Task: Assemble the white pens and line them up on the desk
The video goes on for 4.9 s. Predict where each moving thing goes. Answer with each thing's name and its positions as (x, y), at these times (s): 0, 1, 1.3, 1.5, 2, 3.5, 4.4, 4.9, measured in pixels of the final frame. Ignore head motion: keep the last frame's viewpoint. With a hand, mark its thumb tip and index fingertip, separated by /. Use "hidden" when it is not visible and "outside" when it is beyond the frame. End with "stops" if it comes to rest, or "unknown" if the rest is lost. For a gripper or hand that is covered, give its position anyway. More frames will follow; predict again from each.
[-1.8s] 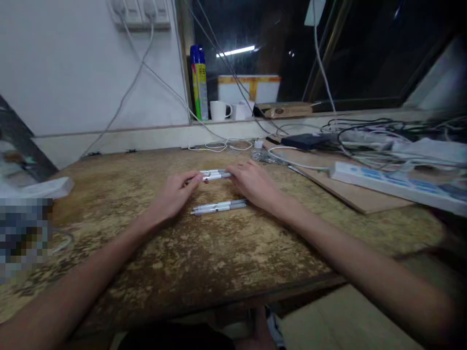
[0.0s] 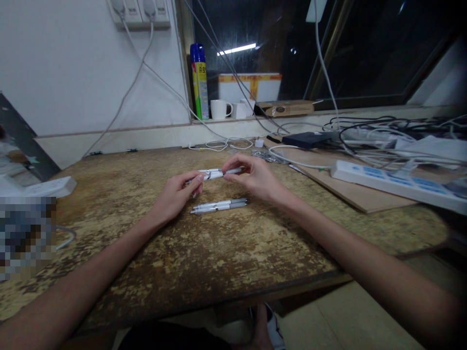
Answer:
white pen: (213, 175) (214, 175) (211, 175) (212, 175) (208, 175) (193, 171) (196, 172) (198, 172)
left hand: (204, 177)/(205, 190) (207, 177)/(203, 192) (205, 176)/(206, 188) (205, 176)/(203, 191) (203, 175)/(203, 190) (188, 172)/(187, 184) (192, 174)/(191, 185) (192, 174)/(190, 185)
right hand: (223, 177)/(224, 173) (224, 171)/(224, 172) (223, 175)/(223, 170) (224, 172)/(224, 169) (230, 164)/(229, 162) (242, 158)/(242, 164) (240, 164)/(238, 164) (240, 164)/(237, 163)

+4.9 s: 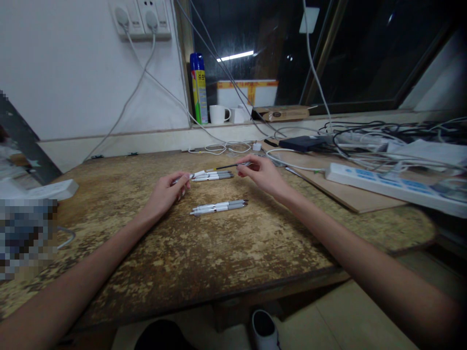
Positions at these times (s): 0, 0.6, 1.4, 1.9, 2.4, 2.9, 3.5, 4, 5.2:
ink refill with gray pen grip: (231, 165) (230, 165) (230, 166) (230, 166) (229, 164) (230, 164) (233, 165) (233, 165) (227, 175)
left hand: (191, 176)/(190, 187) (192, 176)/(191, 187) (193, 176)/(192, 187) (192, 175)/(191, 186) (193, 177)/(194, 180) (194, 178)/(195, 180) (196, 178)/(197, 178) (196, 179)/(198, 178) (203, 183)/(204, 180)
right hand: (238, 167)/(235, 166) (238, 166)/(235, 166) (239, 167)/(235, 166) (239, 166)/(235, 167) (239, 159)/(237, 171) (240, 156)/(239, 172) (242, 153)/(242, 173) (243, 151)/(243, 174) (227, 174)/(229, 185)

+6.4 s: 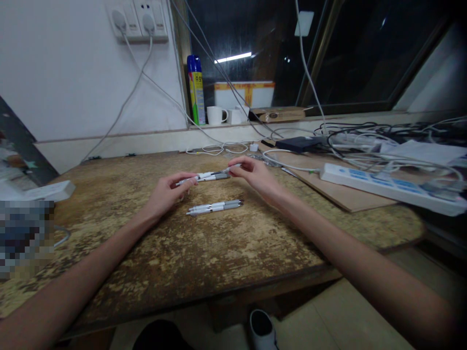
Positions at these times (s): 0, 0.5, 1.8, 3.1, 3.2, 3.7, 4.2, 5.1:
white pen: (197, 178) (204, 180) (206, 181) (201, 176) (200, 177) (212, 162) (230, 166) (232, 161)
left hand: (198, 179)/(199, 180) (201, 184)/(204, 181) (205, 185)/(207, 182) (204, 180)/(205, 177) (200, 175)/(203, 175) (189, 171)/(196, 176) (185, 173)/(195, 179) (189, 176)/(197, 181)
right hand: (229, 168)/(228, 166) (220, 174)/(219, 176) (222, 176)/(217, 176) (213, 178)/(208, 180) (209, 172)/(204, 171) (213, 133)/(212, 142) (242, 138)/(240, 144) (247, 127)/(238, 134)

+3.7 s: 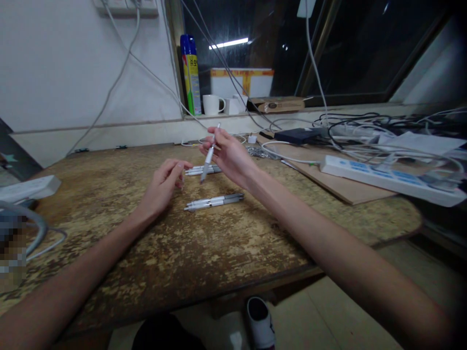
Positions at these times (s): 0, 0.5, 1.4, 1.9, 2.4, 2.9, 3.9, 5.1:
white pen: (210, 154) (230, 158) (231, 153) (232, 154) (232, 154) (211, 144) (208, 193) (212, 195)
left hand: (186, 164)/(193, 169) (182, 166)/(192, 173) (185, 169)/(195, 175) (186, 169)/(195, 175) (186, 169)/(196, 175) (191, 169)/(192, 162) (197, 194)/(198, 195) (189, 184)/(189, 175)
right hand: (212, 121)/(210, 131) (243, 127)/(241, 134) (249, 115)/(238, 123) (248, 114)/(239, 124) (247, 114)/(237, 122) (211, 144)/(215, 139) (221, 195)/(221, 196) (235, 173)/(228, 170)

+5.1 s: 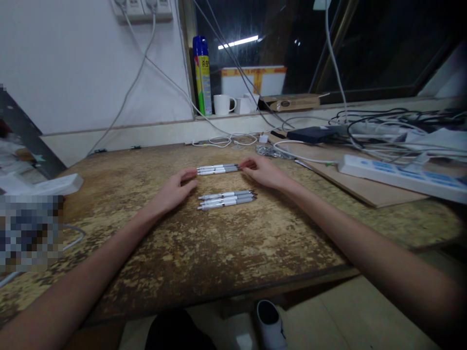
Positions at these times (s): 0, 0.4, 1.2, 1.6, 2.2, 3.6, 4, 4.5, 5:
white pen: (217, 171) (221, 168) (219, 179) (226, 175) (217, 172) (219, 177) (219, 177) (216, 174) (207, 175)
left hand: (201, 183)/(201, 174) (203, 181)/(201, 170) (218, 183)/(225, 178) (218, 175)/(219, 185) (207, 174)/(207, 181) (209, 177)/(207, 192) (209, 176)/(207, 192) (207, 176)/(211, 182) (202, 179)/(216, 171)
right hand: (247, 172)/(239, 169) (241, 169)/(240, 165) (234, 180)/(222, 180) (236, 171)/(234, 177) (226, 175)/(223, 175) (222, 179)/(220, 179) (222, 179)/(221, 178) (226, 174)/(222, 172) (232, 165)/(230, 165)

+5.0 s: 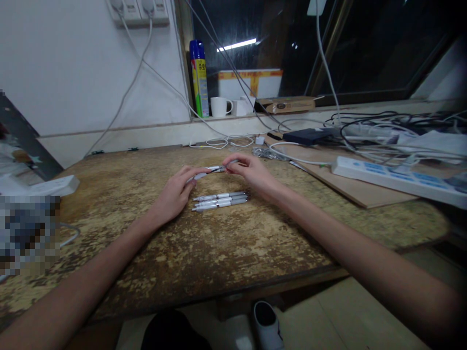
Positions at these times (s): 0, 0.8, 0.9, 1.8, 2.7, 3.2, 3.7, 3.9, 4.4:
white pen: (198, 177) (199, 177) (198, 177) (190, 174) stops
left hand: (197, 181)/(211, 172) (198, 181)/(213, 173) (199, 180)/(212, 173) (189, 178)/(199, 171) stops
right hand: (226, 167)/(225, 167) (224, 167)/(224, 174) (225, 166)/(224, 174) (231, 161)/(232, 165) (229, 163)/(230, 168) (229, 165)/(228, 171) (230, 164)/(229, 169) (234, 160)/(232, 167) (236, 156)/(236, 164)

